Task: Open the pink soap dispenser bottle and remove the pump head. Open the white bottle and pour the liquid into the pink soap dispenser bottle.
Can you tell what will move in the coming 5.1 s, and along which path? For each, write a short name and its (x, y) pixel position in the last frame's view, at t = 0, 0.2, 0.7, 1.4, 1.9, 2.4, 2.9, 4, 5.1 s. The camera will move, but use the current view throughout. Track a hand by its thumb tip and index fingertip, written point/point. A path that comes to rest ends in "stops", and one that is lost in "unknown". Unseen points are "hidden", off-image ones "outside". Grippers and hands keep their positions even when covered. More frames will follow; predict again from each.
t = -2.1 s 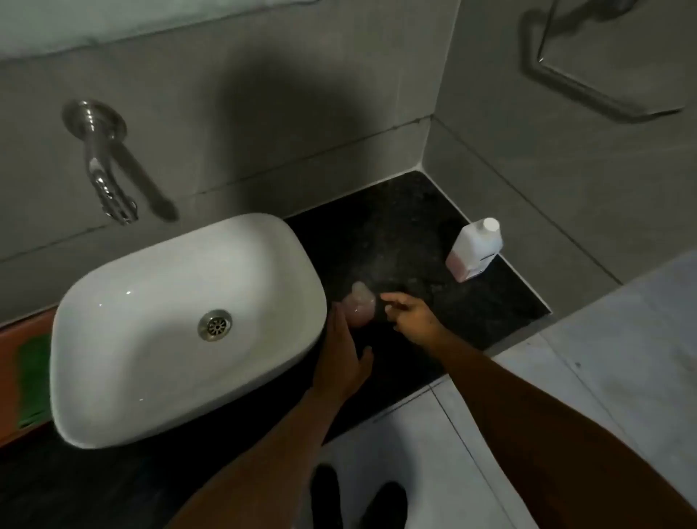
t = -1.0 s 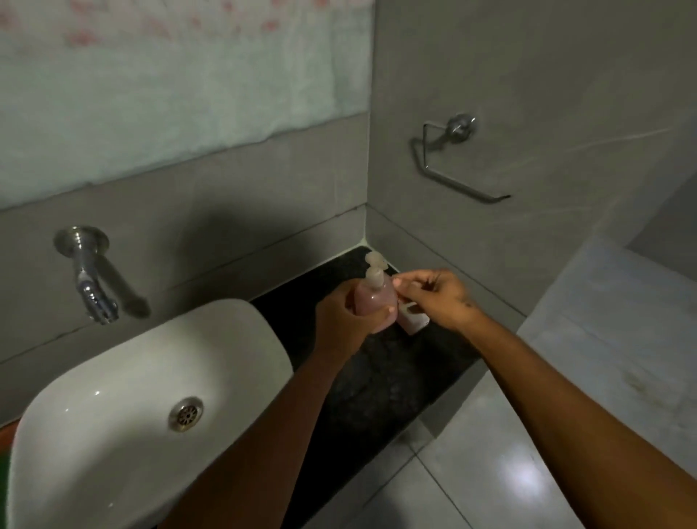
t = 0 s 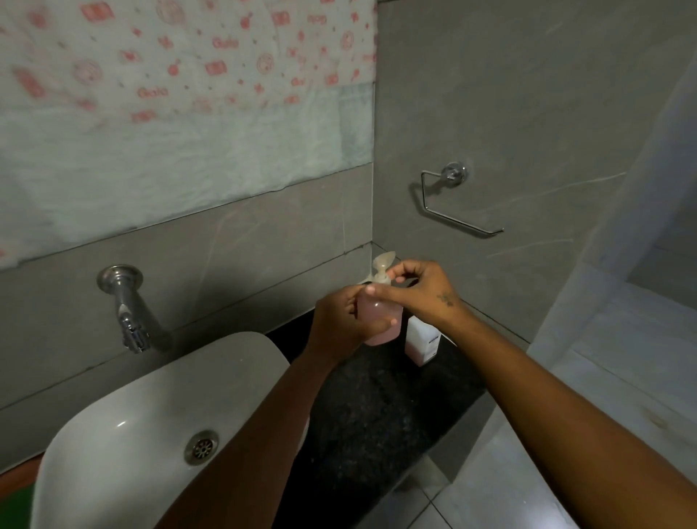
pink soap dispenser bottle: (379, 316) (382, 320) (376, 324) (380, 327) (379, 329) (381, 330) (377, 332) (362, 412) hidden
pump head with tube: (381, 275) (386, 276) (378, 283) (385, 288) (386, 289) (392, 291) (397, 268) (382, 369) (379, 387)
left hand: (390, 318)/(374, 300) (392, 320)/(378, 299) (388, 324)/(372, 307) (394, 327)/(376, 306) (394, 329)/(374, 308) (396, 332)/(376, 308) (393, 338)/(373, 315) (369, 410)/(364, 414) (420, 355)/(391, 320)
right hand: (370, 290)/(382, 280) (368, 288)/(375, 275) (364, 298)/(379, 287) (374, 301)/(376, 289) (375, 303)/(379, 289) (379, 303)/(384, 291) (388, 276)/(394, 265) (378, 374)/(383, 368) (444, 331)/(444, 330)

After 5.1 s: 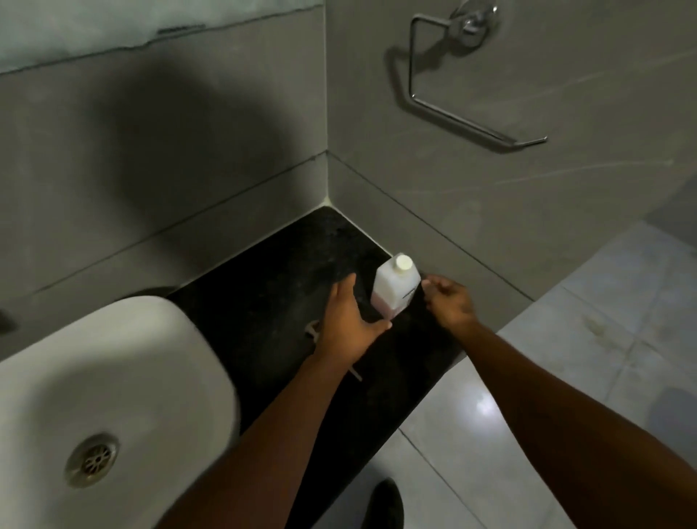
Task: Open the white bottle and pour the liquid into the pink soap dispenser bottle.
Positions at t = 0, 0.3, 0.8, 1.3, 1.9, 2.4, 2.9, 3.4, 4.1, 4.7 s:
white refill bottle: (394, 288) (394, 285) (405, 284) (415, 318) (407, 359) (405, 364) (407, 345) (390, 310) stops
small white bottle cap: (403, 263) (403, 264) (417, 240) (449, 258) (447, 335) (446, 338) (477, 256) (442, 325) (428, 336) (429, 339)
left hand: (392, 324)/(353, 273) (411, 301)/(389, 278) (424, 298)/(396, 252) (439, 351)/(410, 271) (428, 408)/(400, 316) (426, 407)/(399, 315) (425, 379)/(401, 301) (402, 331)/(383, 287) (405, 326)/(378, 290) (340, 422)/(277, 359)
right hand: (423, 283)/(422, 280) (419, 275)/(412, 279) (437, 224)/(437, 245) (427, 264)/(447, 257) (388, 315)/(441, 288) (445, 357)/(409, 333) (462, 269)/(459, 223) (429, 339)/(436, 325) (423, 351)/(428, 332) (396, 327)/(399, 270)

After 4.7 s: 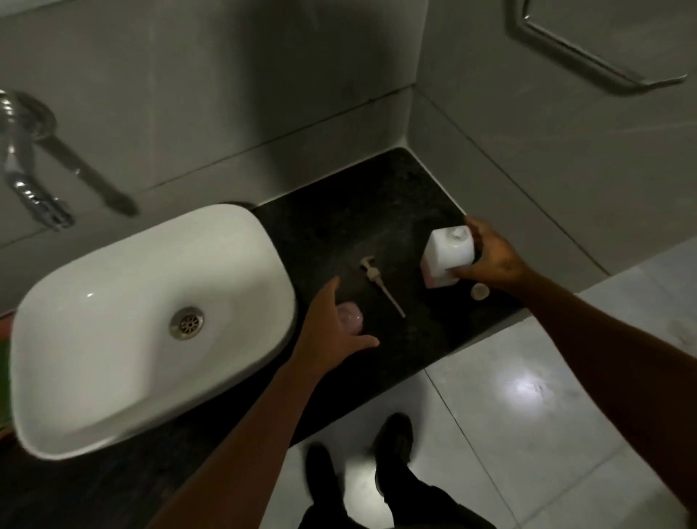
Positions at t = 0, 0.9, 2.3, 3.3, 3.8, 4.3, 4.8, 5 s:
pink soap dispenser bottle: (348, 319) (380, 278) (431, 275) (438, 265) (436, 267) (435, 269) (436, 276) (435, 279)
white refill bottle: (446, 257) (469, 238) (590, 205) (595, 197) (594, 192) (598, 190) (605, 193) (607, 193)
left hand: (380, 341)/(335, 277) (388, 307)/(372, 262) (443, 307)/(432, 234) (446, 296)/(433, 225) (444, 298)/(439, 231) (443, 298)/(439, 228) (444, 303)/(437, 239) (443, 303)/(439, 245)
right hand: (450, 274)/(466, 220) (459, 259)/(495, 194) (574, 264)/(595, 119) (586, 252)/(603, 113) (586, 251)/(598, 108) (594, 247)/(604, 107) (604, 252)/(623, 110) (600, 251)/(624, 111)

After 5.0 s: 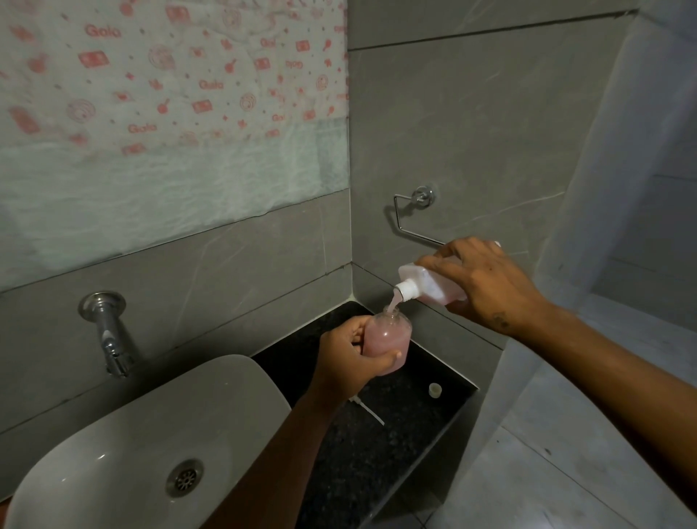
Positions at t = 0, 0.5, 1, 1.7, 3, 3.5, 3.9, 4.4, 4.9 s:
pink soap dispenser bottle: (387, 342) (386, 343) (387, 344) (388, 345) (383, 345) (383, 346) (382, 347) (382, 346) (364, 353)
white refill bottle: (435, 285) (435, 284) (437, 282) (437, 285) (428, 287) (427, 289) (427, 288) (422, 299) (409, 328)
left hand: (394, 354)/(383, 321) (394, 356)/(382, 323) (396, 357)/(383, 322) (397, 358)/(384, 323) (393, 359)/(378, 323) (393, 359)/(377, 322) (391, 360)/(376, 323) (390, 359)/(373, 323) (370, 369)/(353, 336)
right hand: (446, 308)/(424, 259) (448, 308)/(425, 258) (449, 305)/(426, 257) (450, 308)/(427, 259) (439, 312)/(418, 262) (437, 313)/(415, 262) (435, 307)/(415, 260) (432, 323)/(413, 268) (405, 344)/(411, 302)

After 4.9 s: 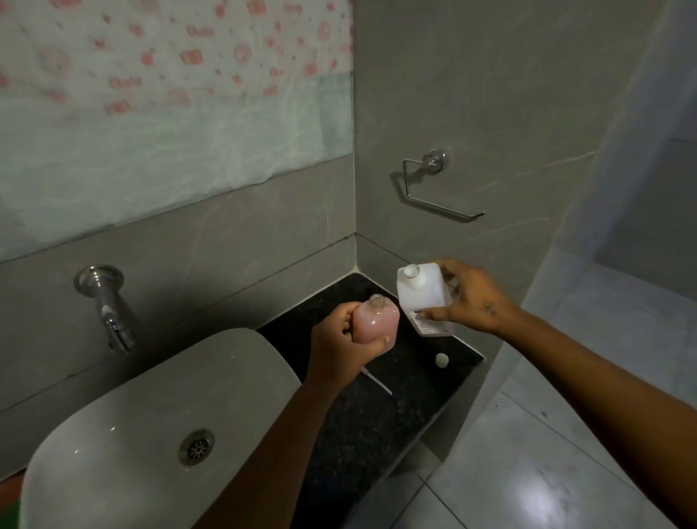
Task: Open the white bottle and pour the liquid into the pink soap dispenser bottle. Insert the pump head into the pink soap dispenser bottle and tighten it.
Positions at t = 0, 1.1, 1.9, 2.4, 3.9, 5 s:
pink soap dispenser bottle: (376, 324) (354, 392) (356, 395) (361, 359) (363, 271) (357, 267)
pump head with tube: (369, 375) (369, 375) (358, 360) (372, 279) (367, 230) (361, 226)
white refill bottle: (425, 299) (410, 324) stops
left hand: (382, 341)/(364, 307) (368, 406)/(349, 383) (369, 409)/(349, 393) (375, 372)/(356, 352) (377, 277)/(357, 246) (372, 274)/(353, 243)
right hand: (420, 316)/(425, 271) (422, 336)/(414, 309) (356, 366)/(362, 363) (370, 284)/(368, 274) (365, 242)/(363, 226) (354, 243)/(355, 222)

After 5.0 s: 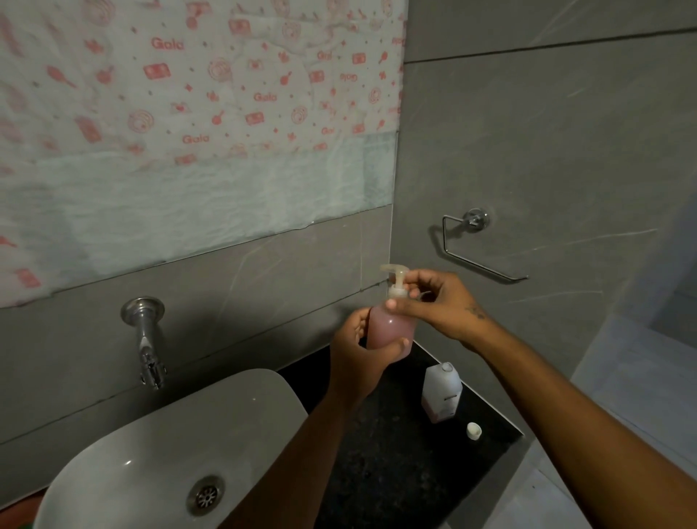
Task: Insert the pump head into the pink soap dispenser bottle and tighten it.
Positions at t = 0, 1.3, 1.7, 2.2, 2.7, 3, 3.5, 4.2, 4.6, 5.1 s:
left hand: (406, 339)/(389, 307) (405, 339)/(384, 309) (401, 341)/(382, 309) (407, 343)/(388, 313) stops

